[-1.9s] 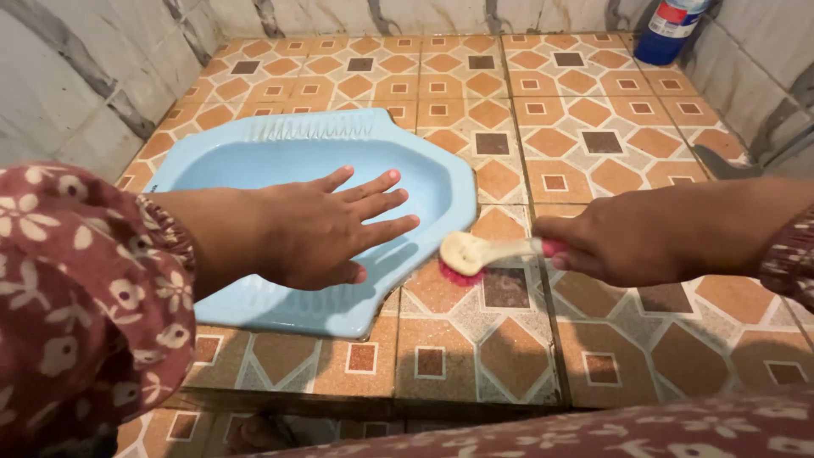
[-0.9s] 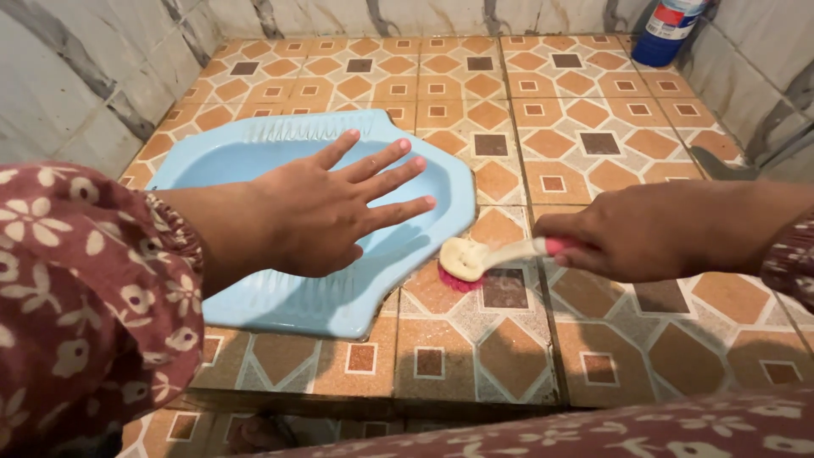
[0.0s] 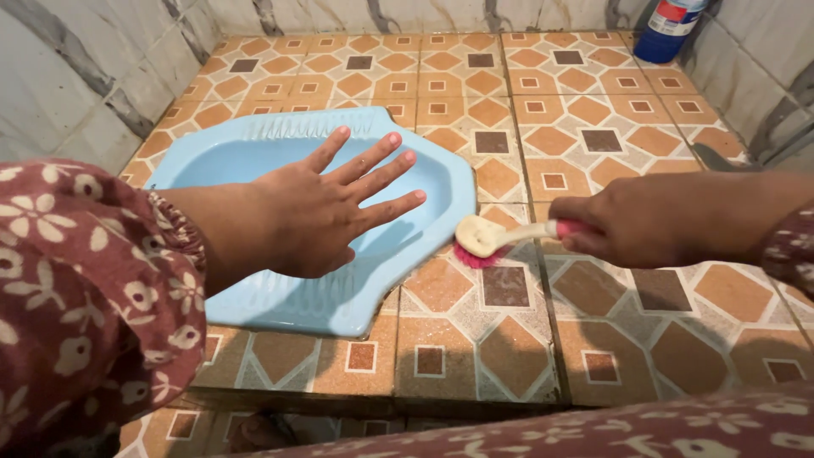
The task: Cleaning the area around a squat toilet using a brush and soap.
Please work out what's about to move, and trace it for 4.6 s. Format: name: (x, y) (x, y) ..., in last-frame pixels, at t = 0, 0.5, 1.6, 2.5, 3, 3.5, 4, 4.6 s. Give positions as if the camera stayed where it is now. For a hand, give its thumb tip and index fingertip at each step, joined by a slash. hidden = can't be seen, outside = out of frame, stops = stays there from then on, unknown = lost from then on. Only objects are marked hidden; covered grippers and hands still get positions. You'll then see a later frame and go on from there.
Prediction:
cream scrub brush with pink handle and bristles: (534, 232) (559, 212) (596, 198) (597, 209) (592, 216) (550, 238) (586, 219) (564, 228)
right hand: (564, 235)/(576, 229) (589, 216)/(599, 215) (659, 213)/(654, 191) (659, 208)/(658, 194) (632, 233)/(631, 195) (584, 248)/(599, 230) (621, 227)/(619, 207) (596, 233)/(614, 226)

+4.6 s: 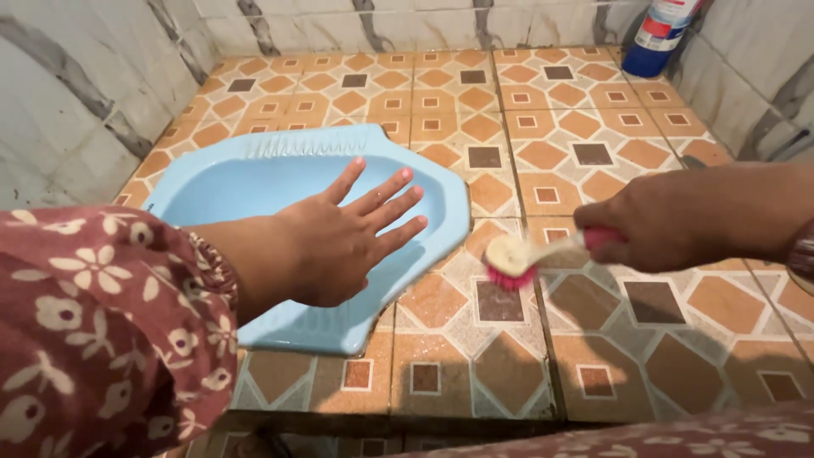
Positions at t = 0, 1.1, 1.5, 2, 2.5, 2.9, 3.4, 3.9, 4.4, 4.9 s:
cream scrub brush with pink handle and bristles: (562, 244) (578, 218) (559, 237) (559, 238) (559, 241) (594, 221) (600, 217) (567, 243) (559, 244) (597, 235)
left hand: (362, 277)/(423, 221) (359, 259)/(424, 222) (359, 264)/(425, 221) (362, 271)/(422, 223) stops
right hand: (593, 248)/(612, 241) (604, 226)/(621, 219) (594, 250)/(598, 233) (589, 251)/(594, 233) (588, 254)/(598, 241) (616, 229)/(640, 225) (623, 226)/(644, 220) (595, 256)/(608, 246) (588, 260)/(604, 249) (626, 242)/(645, 240)

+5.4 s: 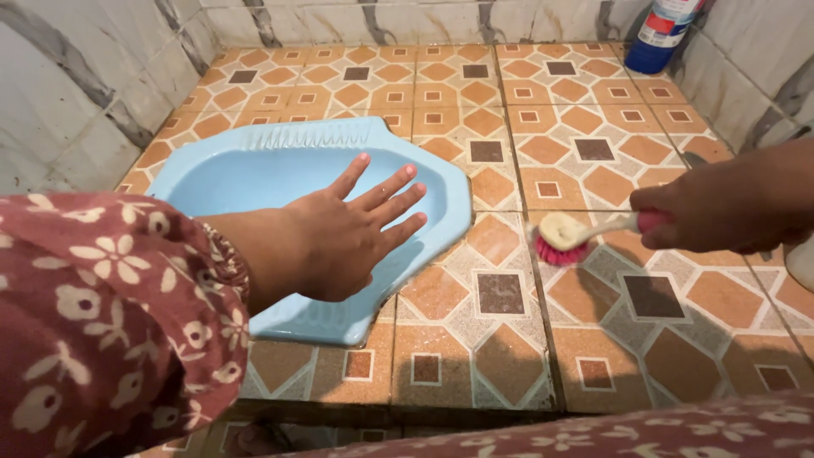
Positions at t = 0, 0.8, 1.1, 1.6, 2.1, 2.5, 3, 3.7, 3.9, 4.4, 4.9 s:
cream scrub brush with pink handle and bristles: (616, 224) (567, 234) (633, 212) (610, 210) (600, 210) (591, 216) (565, 230) (604, 213) (589, 227) (600, 207) (532, 210)
left hand: (366, 268)/(421, 214) (369, 273)/(425, 215) (370, 269)/(423, 217) (372, 270)/(425, 214) (368, 264)/(426, 214) (369, 268)/(425, 217) (369, 264)/(425, 215) (371, 265)/(428, 216) (368, 269)/(427, 219) (371, 269)/(428, 221) (452, 290)/(482, 213)
right hand: (636, 232)/(655, 223) (602, 247)/(617, 231) (665, 222)/(678, 214) (642, 222)/(658, 214) (632, 228)/(644, 214) (622, 231)/(640, 224) (595, 246)/(609, 229) (631, 223)/(647, 212) (620, 243)/(639, 234) (622, 218)/(644, 227) (545, 201)/(526, 215)

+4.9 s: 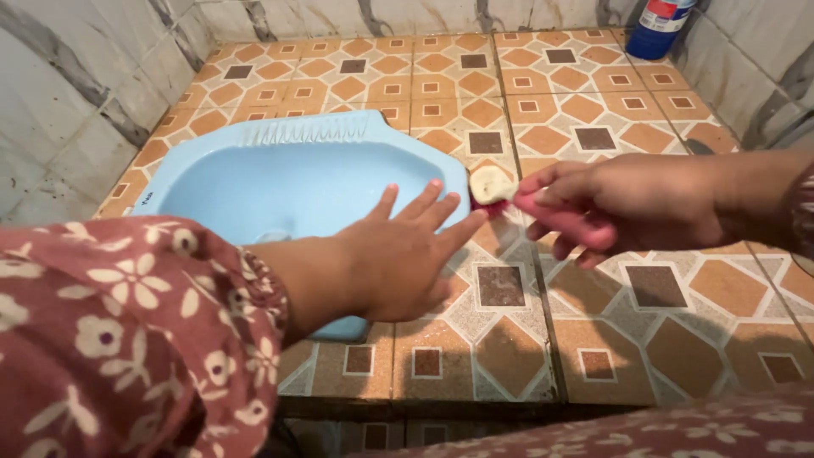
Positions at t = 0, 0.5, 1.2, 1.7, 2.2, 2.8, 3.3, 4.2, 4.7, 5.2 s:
cream scrub brush with pink handle and bristles: (528, 204) (495, 217) (487, 214) (470, 159) (443, 145) (435, 143) (563, 189) (591, 217) (563, 207) (555, 206)
left hand: (448, 286)/(477, 208) (478, 267)/(514, 195) (455, 244)/(440, 223) (451, 182)/(434, 188) (441, 147)/(410, 173) (432, 157)/(409, 172) (554, 194)/(520, 203) (573, 236)/(548, 245) (555, 230)/(523, 234) (540, 231)/(523, 241)
right hand: (540, 195)/(522, 209) (516, 153)/(474, 214) (531, 263)/(506, 202) (549, 256)/(508, 191) (584, 262)/(548, 195) (620, 283)/(585, 216) (684, 271)/(649, 201) (649, 255)/(622, 183) (633, 262)/(609, 195) (636, 265)/(606, 193)

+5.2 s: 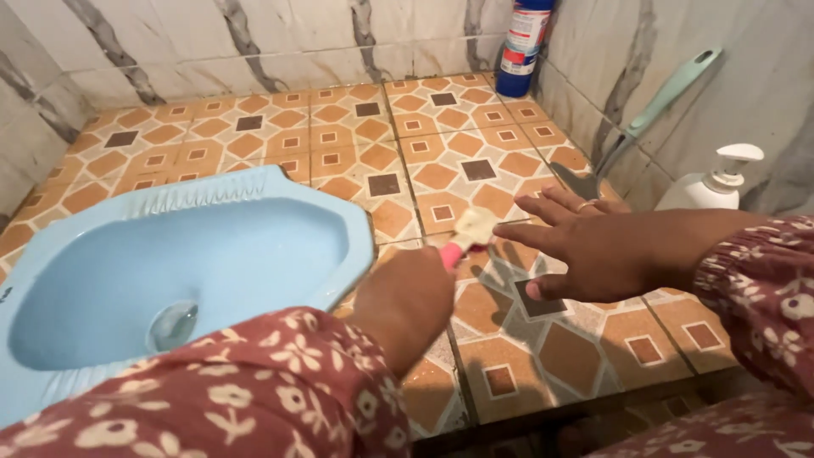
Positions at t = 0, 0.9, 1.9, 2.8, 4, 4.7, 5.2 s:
cream scrub brush with pink handle and bristles: (455, 248) (426, 264) (492, 308) (507, 281) (483, 264) (472, 262) (462, 254)
left hand: (445, 274)/(434, 284) (404, 278)/(395, 274) (463, 324)/(463, 302) (496, 303)/(470, 291) (470, 285)/(449, 281) (461, 282)/(432, 282) (447, 268)/(428, 279)
right hand: (529, 292)/(497, 229) (564, 234)/(503, 189) (547, 219)/(464, 197) (563, 222)/(485, 199) (584, 249)/(522, 205) (569, 258)/(510, 219) (591, 266)/(539, 224)

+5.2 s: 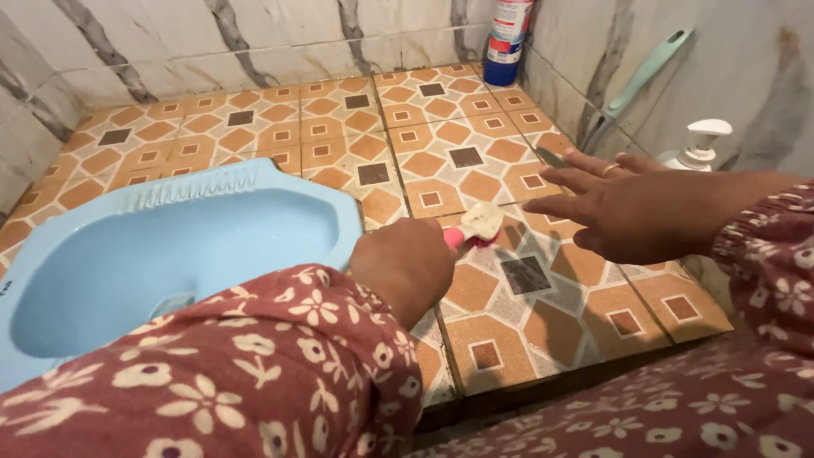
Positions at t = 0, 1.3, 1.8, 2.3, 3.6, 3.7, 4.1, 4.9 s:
cream scrub brush with pink handle and bristles: (458, 234) (541, 233) (548, 236) (583, 253) (597, 244) (612, 241) (714, 203) (694, 225)
white pump soap bottle: (674, 172) (674, 172) (674, 172) (674, 172) (753, 209) (778, 224) outside outside
left hand: (444, 247)/(425, 259) (540, 269)/(515, 268) (539, 246)/(508, 251) (555, 244)/(526, 248) (596, 244)/(550, 280) (608, 242)/(569, 287) (693, 225)/(696, 256) (677, 252)/(693, 264)
right hand: (584, 244)/(534, 204) (737, 235)/(696, 218) outside/(781, 173) (806, 181)/(781, 134) (792, 198)/(780, 187) outside/(809, 196) outside outside

